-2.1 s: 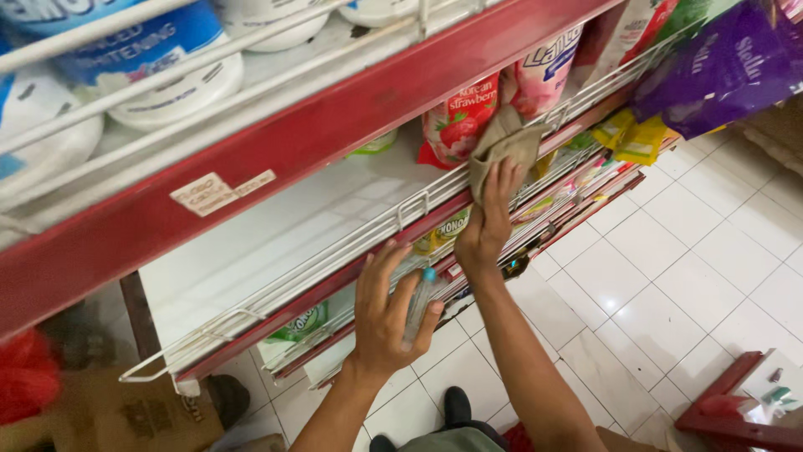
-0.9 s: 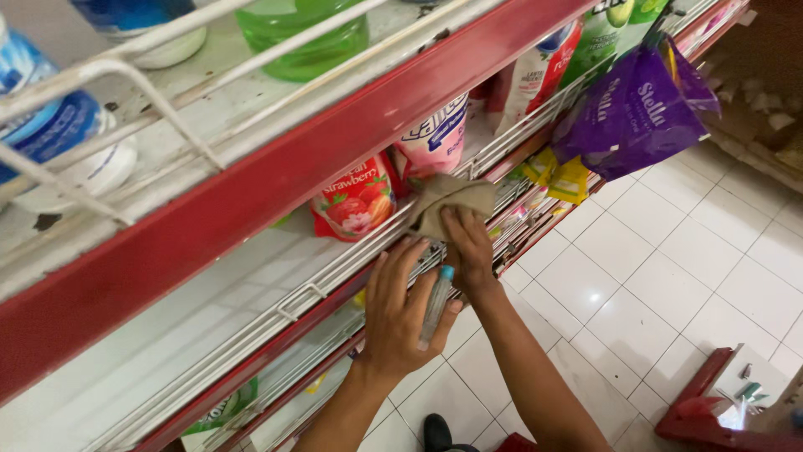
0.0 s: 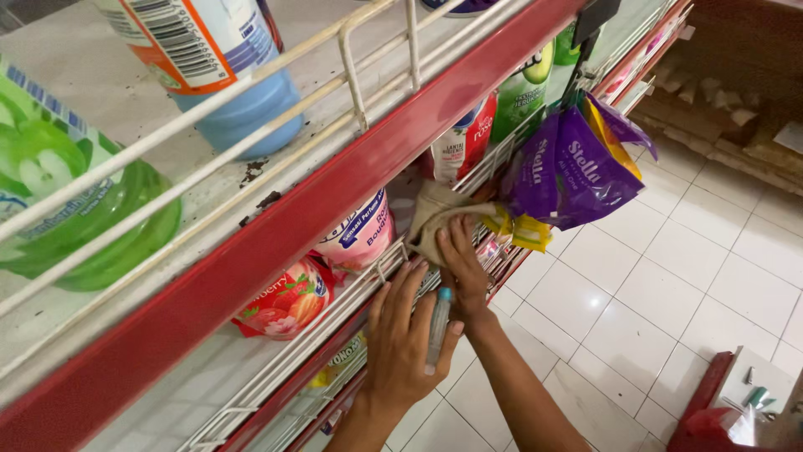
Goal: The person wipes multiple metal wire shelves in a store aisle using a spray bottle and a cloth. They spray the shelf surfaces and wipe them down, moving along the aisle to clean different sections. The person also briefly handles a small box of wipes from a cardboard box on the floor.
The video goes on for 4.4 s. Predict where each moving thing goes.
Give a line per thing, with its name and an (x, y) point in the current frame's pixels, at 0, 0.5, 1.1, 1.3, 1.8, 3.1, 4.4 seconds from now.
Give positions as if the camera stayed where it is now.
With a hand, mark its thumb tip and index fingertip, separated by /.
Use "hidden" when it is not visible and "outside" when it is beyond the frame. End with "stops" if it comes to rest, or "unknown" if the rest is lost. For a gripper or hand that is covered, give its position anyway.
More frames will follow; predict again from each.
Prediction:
olive-brown cleaning cloth: (445, 220) (432, 241) (443, 233) (460, 207) (389, 266) outside (333, 419)
blue translucent spray bottle: (438, 329) (417, 362) (410, 375) (404, 384) outside outside outside
left hand: (460, 324)/(435, 291) (440, 357)/(420, 323) (431, 369)/(411, 339) (428, 380)/(406, 349) outside/(324, 414) outside outside
right hand: (443, 254)/(442, 226) (437, 272)/(430, 250) (446, 263)/(438, 236) (451, 256)/(449, 222) (392, 311)/(388, 277) outside (353, 411)/(338, 383)

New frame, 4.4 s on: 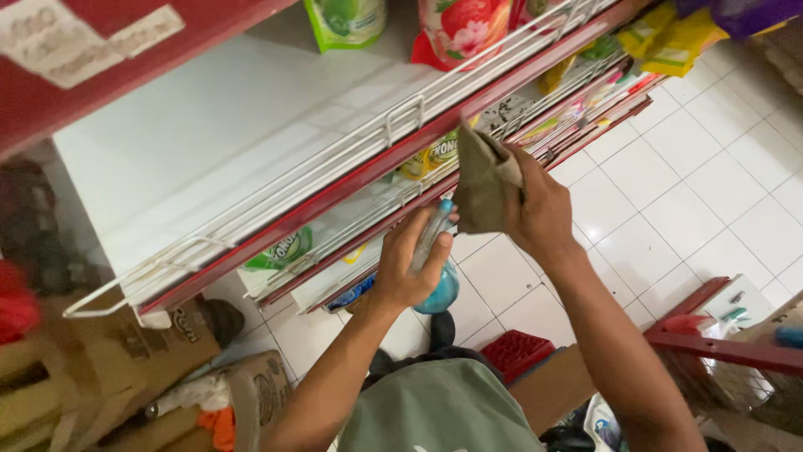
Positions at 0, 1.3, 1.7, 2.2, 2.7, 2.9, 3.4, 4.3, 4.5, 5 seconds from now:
olive-brown cleaning cloth: (484, 180) outside outside outside outside outside outside outside outside outside
blue translucent spray bottle: (434, 270) (645, 98) (662, 77) (793, 15) outside outside outside outside (733, 54) (610, 144)
left hand: (449, 235)/(451, 218) (711, 79)/outside (727, 57)/outside outside outside outside outside outside (791, 23)/outside (639, 119)/(510, 45)
right hand: (504, 178)/(505, 142) (633, 9)/outside outside outside outside outside outside outside outside (479, 17)/outside

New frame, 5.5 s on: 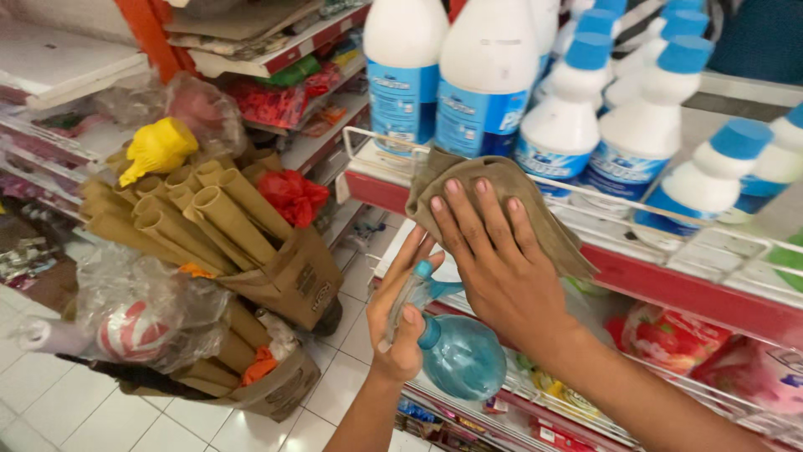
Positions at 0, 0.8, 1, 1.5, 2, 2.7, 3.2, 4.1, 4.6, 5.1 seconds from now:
olive-brown cleaning cloth: (489, 207) (483, 212) (451, 195) (498, 207) (732, 337) outside outside outside outside outside
blue translucent spray bottle: (449, 347) (428, 348) (421, 334) (468, 345) outside outside outside outside outside outside
left hand: (406, 307)/(430, 247) (376, 293)/(414, 246) (354, 277)/(386, 230) (393, 286)/(418, 241) (577, 387)/(606, 341) outside outside outside outside outside
right hand: (468, 252)/(441, 198) (469, 263)/(410, 218) (446, 242)/(379, 202) (480, 258)/(420, 218) (702, 418)/(628, 329) outside outside outside outside outside

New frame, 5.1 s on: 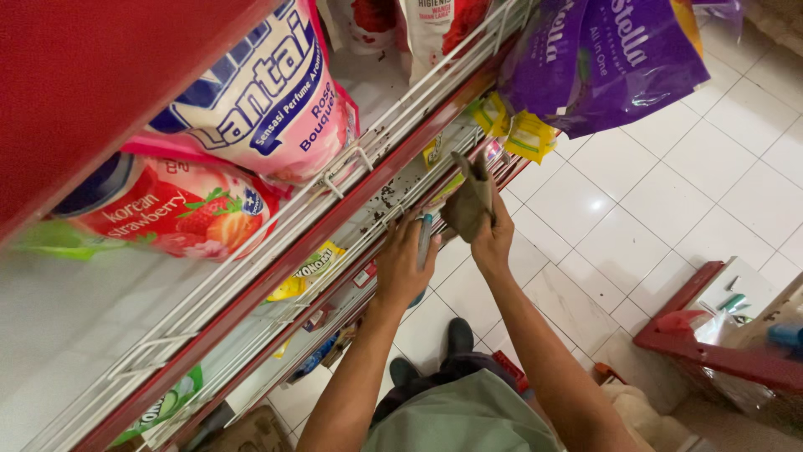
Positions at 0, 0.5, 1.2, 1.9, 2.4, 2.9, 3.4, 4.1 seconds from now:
olive-brown cleaning cloth: (468, 201) (451, 187) (468, 198) (427, 231) (384, 285) (370, 254) (422, 236) (409, 231)
blue translucent spray bottle: (422, 257) (422, 257) (411, 269) (348, 327) (335, 341) (336, 338) (365, 326) (335, 329)
left hand: (437, 236)/(423, 214) (439, 235)/(427, 216) (423, 251)/(405, 231) (361, 311)/(347, 284) (349, 327)/(340, 303) (349, 324)/(339, 302) (372, 292)/(365, 290) (345, 317)/(332, 305)
right hand: (484, 210)/(485, 173) (477, 219)/(459, 183) (481, 210)/(476, 179) (432, 242)/(435, 213) (405, 294)/(399, 264) (376, 281)/(368, 259) (435, 244)/(431, 212) (404, 251)/(400, 223)

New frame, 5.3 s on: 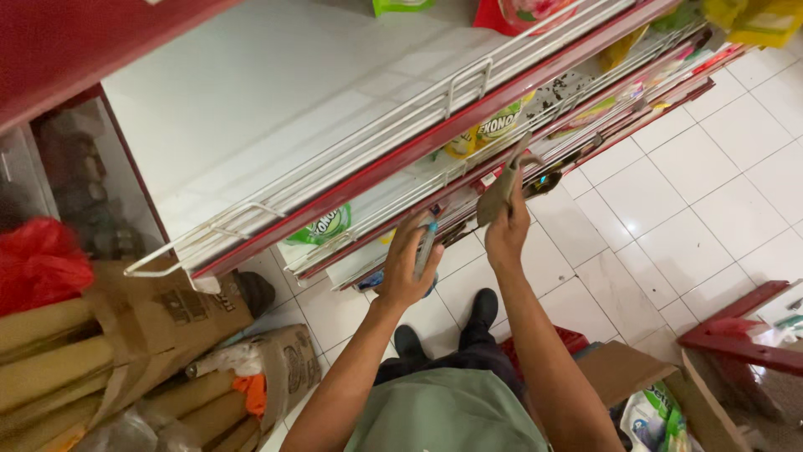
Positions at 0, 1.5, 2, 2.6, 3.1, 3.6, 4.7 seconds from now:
olive-brown cleaning cloth: (503, 186) (353, 231) (297, 260) (325, 255) (331, 244) (421, 209) (593, 173)
blue translucent spray bottle: (424, 259) (303, 320) (266, 338) (290, 345) (322, 329) (410, 294) (541, 244)
left hand: (441, 244)/(430, 224) (304, 298)/(297, 277) (252, 316)/(252, 295) (288, 316)/(287, 295) (317, 300)/(301, 269) (414, 262)/(395, 230) (562, 217)/(556, 200)
right hand: (498, 203)/(510, 170) (350, 253)/(342, 227) (299, 285)/(273, 267) (349, 274)/(315, 269) (350, 265)/(320, 259) (436, 236)/(419, 230) (616, 199)/(607, 173)

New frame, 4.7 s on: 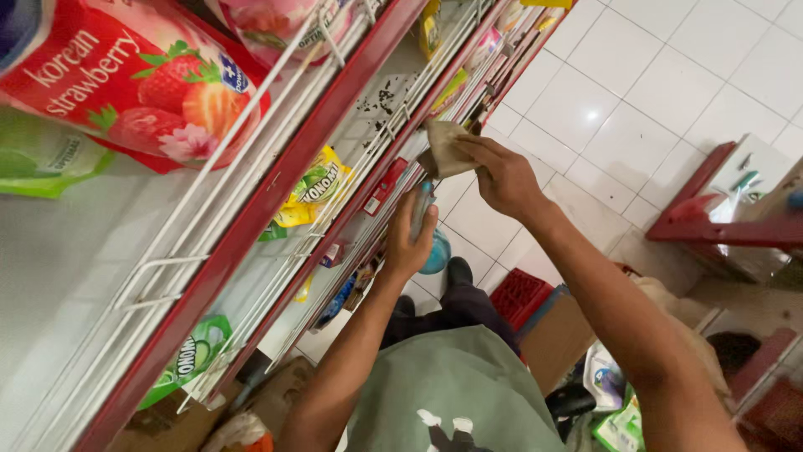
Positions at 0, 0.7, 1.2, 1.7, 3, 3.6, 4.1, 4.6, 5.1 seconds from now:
olive-brown cleaning cloth: (448, 148) (483, 233) (512, 153) (494, 109) (478, 110) (475, 140) (470, 181) (441, 213) (406, 246)
blue translucent spray bottle: (428, 240) (436, 275) (466, 188) (466, 160) (458, 178) (444, 212) (427, 248) (415, 277) (394, 314)
left hand: (435, 207)/(427, 187) (469, 239)/(461, 238) (487, 142)/(475, 143) (480, 127)/(468, 126) (471, 160)/(460, 147) (459, 200)/(448, 184) (439, 232)/(430, 211) (428, 261)/(417, 241) (406, 302)/(396, 277)
right hand: (481, 165)/(460, 144) (490, 238)/(496, 220) (513, 154)/(515, 137) (496, 114)/(494, 105) (471, 119)/(471, 105) (468, 159)/(467, 136) (470, 193)/(473, 172) (450, 232)/(442, 213) (420, 260)/(409, 243)

